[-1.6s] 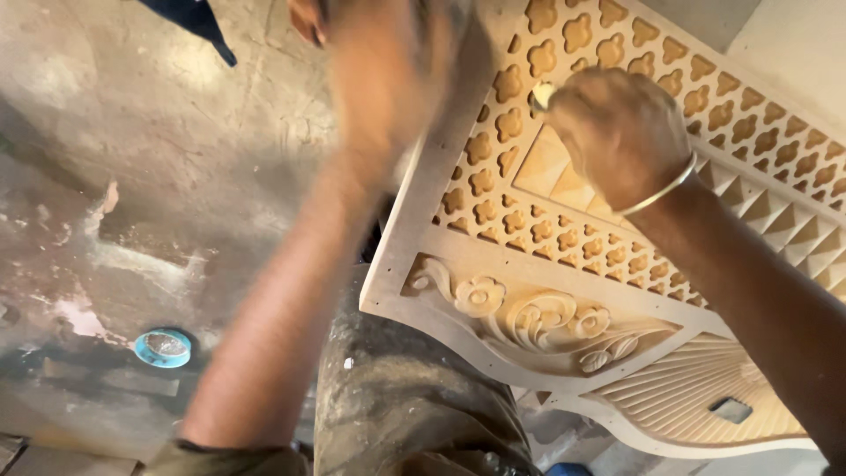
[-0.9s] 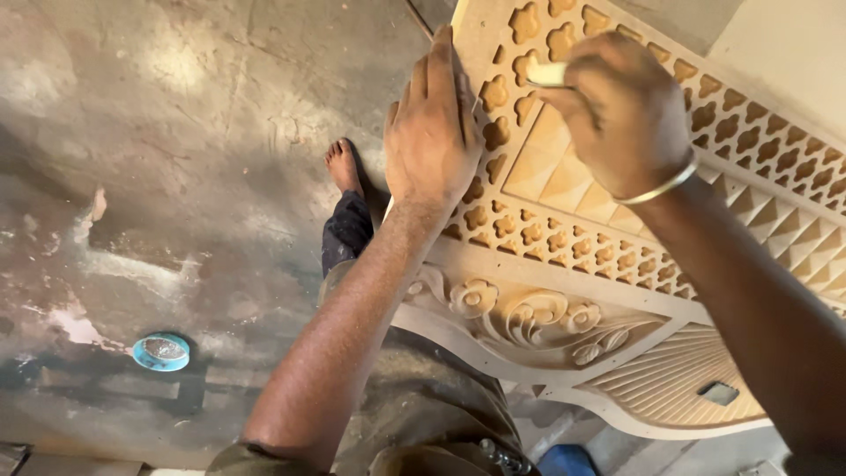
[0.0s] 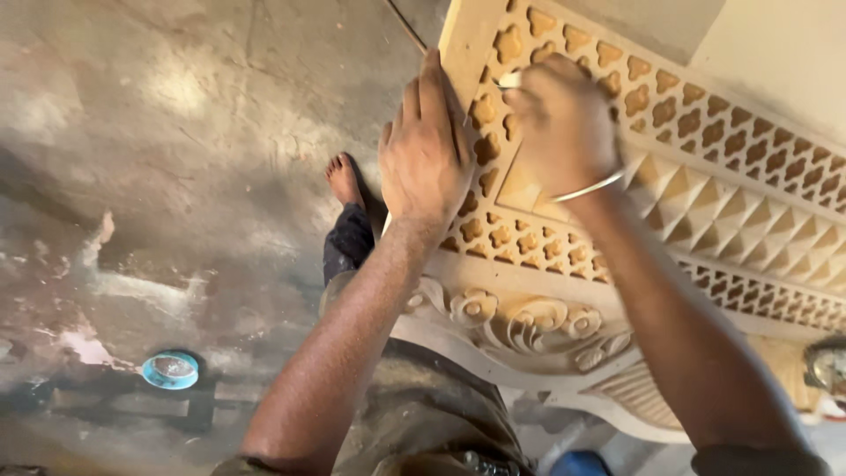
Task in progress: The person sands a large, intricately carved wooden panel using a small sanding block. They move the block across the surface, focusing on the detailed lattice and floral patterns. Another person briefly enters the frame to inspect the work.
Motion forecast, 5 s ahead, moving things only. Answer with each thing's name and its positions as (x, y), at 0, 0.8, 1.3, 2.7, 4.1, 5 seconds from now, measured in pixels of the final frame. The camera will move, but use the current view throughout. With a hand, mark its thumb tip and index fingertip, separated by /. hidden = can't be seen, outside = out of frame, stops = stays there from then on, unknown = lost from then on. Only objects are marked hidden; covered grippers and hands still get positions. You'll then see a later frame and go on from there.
small folded dark grey sandpaper: (509, 87) (540, 63) (495, 60) (573, 17) (535, 54) (529, 35)
left hand: (460, 114)/(423, 48) (455, 108)/(418, 51) (468, 109)/(413, 50) (458, 109)/(403, 53) (452, 112)/(414, 43) (458, 107)/(416, 34)
right hand: (527, 82)/(532, 89) (524, 82)/(534, 87) (516, 57)/(528, 61) (548, 33)/(542, 28) (529, 27)/(538, 20) (536, 47)/(554, 42)

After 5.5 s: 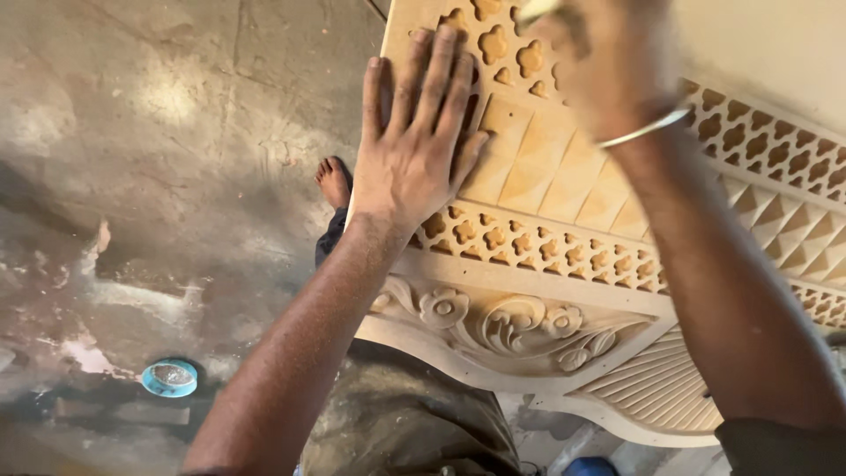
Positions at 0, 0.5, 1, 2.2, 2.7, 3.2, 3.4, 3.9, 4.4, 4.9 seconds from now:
small folded dark grey sandpaper: (555, 19) (551, 52) (516, 59) (567, 4) (529, 34) (530, 3) outside (567, 40) (479, 59) (487, 81)
left hand: (483, 128)/(460, 52) (481, 127)/(463, 54) (480, 124)/(462, 56) (475, 126)/(460, 54) (473, 117)/(459, 45) (475, 125)/(462, 55) (475, 126)/(463, 53) (469, 125)/(459, 55) (470, 103)/(459, 26) (445, 115)/(436, 72)
right hand: (541, 31)/(552, 33) (540, 56)/(553, 45) (521, 63)/(536, 66) (529, 22)/(550, 14) (515, 24)/(526, 18) outside outside (557, 29)/(575, 24) (479, 55)/(488, 30) (470, 88)/(487, 71)

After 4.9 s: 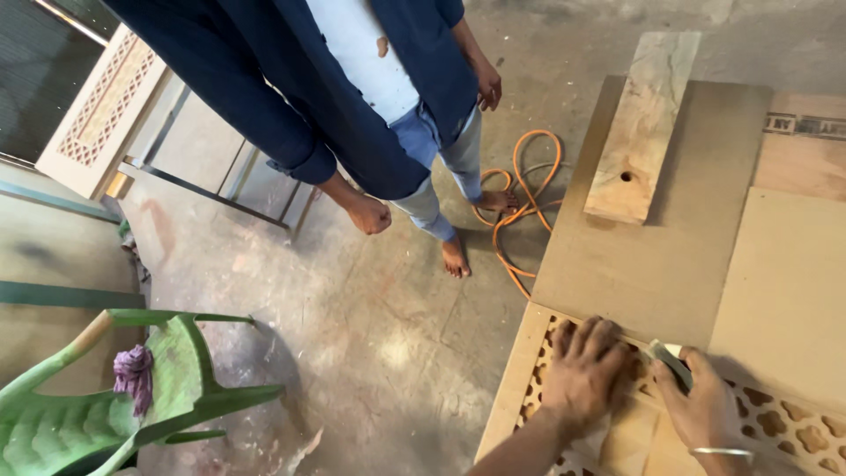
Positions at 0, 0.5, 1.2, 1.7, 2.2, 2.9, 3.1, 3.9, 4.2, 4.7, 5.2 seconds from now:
small folded dark grey sandpaper: (671, 364) (648, 360) (623, 361) (620, 361) (624, 365) (603, 362) (612, 359) (620, 350) (607, 350) (603, 360) (613, 369)
left hand: (627, 375)/(621, 345) (638, 358)/(636, 354) (617, 355)/(625, 354) (612, 361)/(613, 360) (616, 365)/(619, 369) (591, 358)/(592, 343) (606, 355)/(609, 349) (593, 343)/(601, 342) (587, 346)/(599, 345) (586, 346)/(587, 334) (608, 359)/(604, 362)
right hand: (655, 365)/(672, 356) (645, 372)/(640, 352) (635, 379)/(631, 357) (623, 373)/(639, 358) (616, 381)/(635, 369) (602, 375)/(606, 363) (611, 370)/(622, 356) (644, 361)/(655, 348) (611, 357)/(628, 349) (625, 366)/(620, 359) (616, 383)/(624, 365)

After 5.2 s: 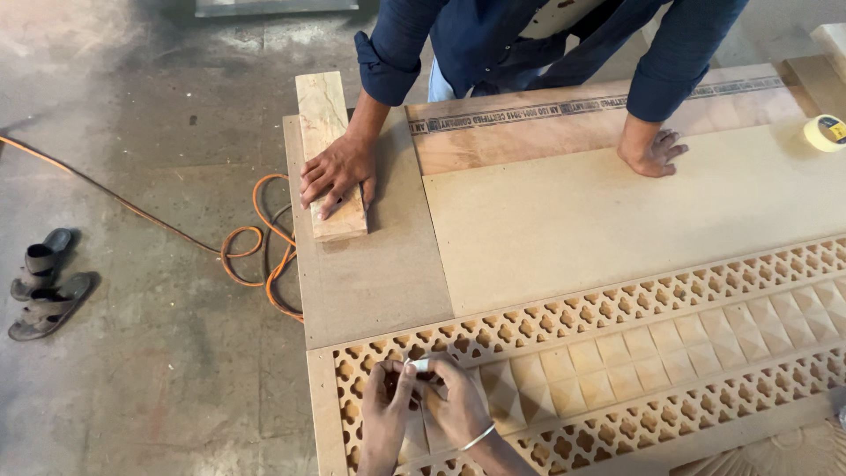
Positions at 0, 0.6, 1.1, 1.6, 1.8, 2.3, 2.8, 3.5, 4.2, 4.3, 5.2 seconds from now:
small folded dark grey sandpaper: (415, 376) (428, 384) (462, 353) (439, 316) (466, 318) (445, 333) (451, 322) (461, 338) (455, 334) (441, 337) (429, 338)
left hand: (408, 371)/(407, 374) (412, 387)/(417, 375) (439, 367)/(431, 360) (418, 348)/(389, 308) (415, 351)/(388, 311) (412, 340)/(370, 307) (410, 341)/(373, 307) (410, 341)/(375, 305) (381, 332)/(364, 305) (369, 331)/(354, 305) (365, 346)/(342, 318)
right hand: (422, 386)/(420, 366) (428, 395)/(449, 360) (467, 368)/(467, 355) (443, 317)/(455, 318) (450, 328)/(461, 328) (434, 327)/(446, 323) (443, 322)/(453, 321) (460, 336)/(464, 333) (451, 330)/(455, 327) (448, 331)/(447, 326) (440, 335)/(436, 330)

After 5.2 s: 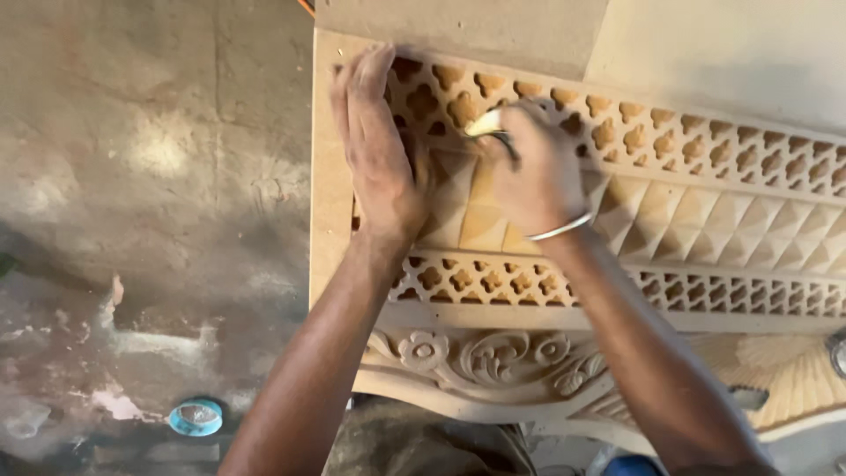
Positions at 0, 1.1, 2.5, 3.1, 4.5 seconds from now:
small folded dark grey sandpaper: (497, 138) (580, 143) (557, 152) (602, 144) (616, 137)
left hand: (407, 113)/(389, 48) (482, 146)/(445, 75) (483, 150)/(451, 78) (491, 150)/(458, 83) (538, 168)/(517, 91)
right hand: (515, 140)/(515, 132) (571, 144)/(583, 146) (570, 136)/(577, 145) (607, 144)/(623, 145) (613, 131)/(617, 150)

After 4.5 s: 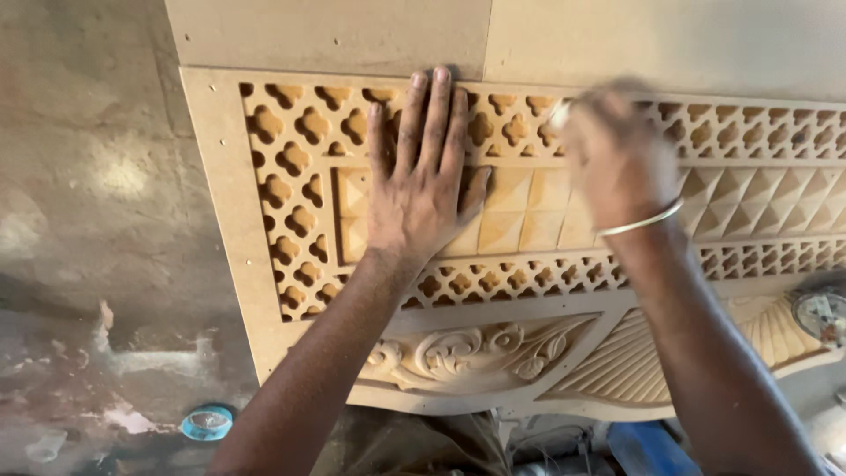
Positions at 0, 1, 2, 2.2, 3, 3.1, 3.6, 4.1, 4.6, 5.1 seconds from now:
small folded dark grey sandpaper: (559, 122) (588, 119) (514, 155) (518, 164) (518, 151) (525, 166) (511, 178) (523, 164) (582, 142) (510, 218)
left hand: (484, 163)/(453, 87) (478, 169)/(455, 84) (467, 184)/(435, 98) (453, 170)/(385, 90) (487, 176)/(464, 98) (486, 176)/(466, 97) (483, 183)/(471, 108) (482, 196)/(481, 135) (483, 193)/(478, 159) (485, 218)/(496, 166)
right hand: (556, 115)/(562, 134) (574, 139)/(588, 141) (513, 164)/(526, 162) (514, 162)/(527, 153) (513, 155)/(521, 151) (519, 156)/(522, 147) (507, 170)/(500, 163) (518, 166)/(531, 151) (555, 145)/(560, 123) (517, 210)/(498, 196)

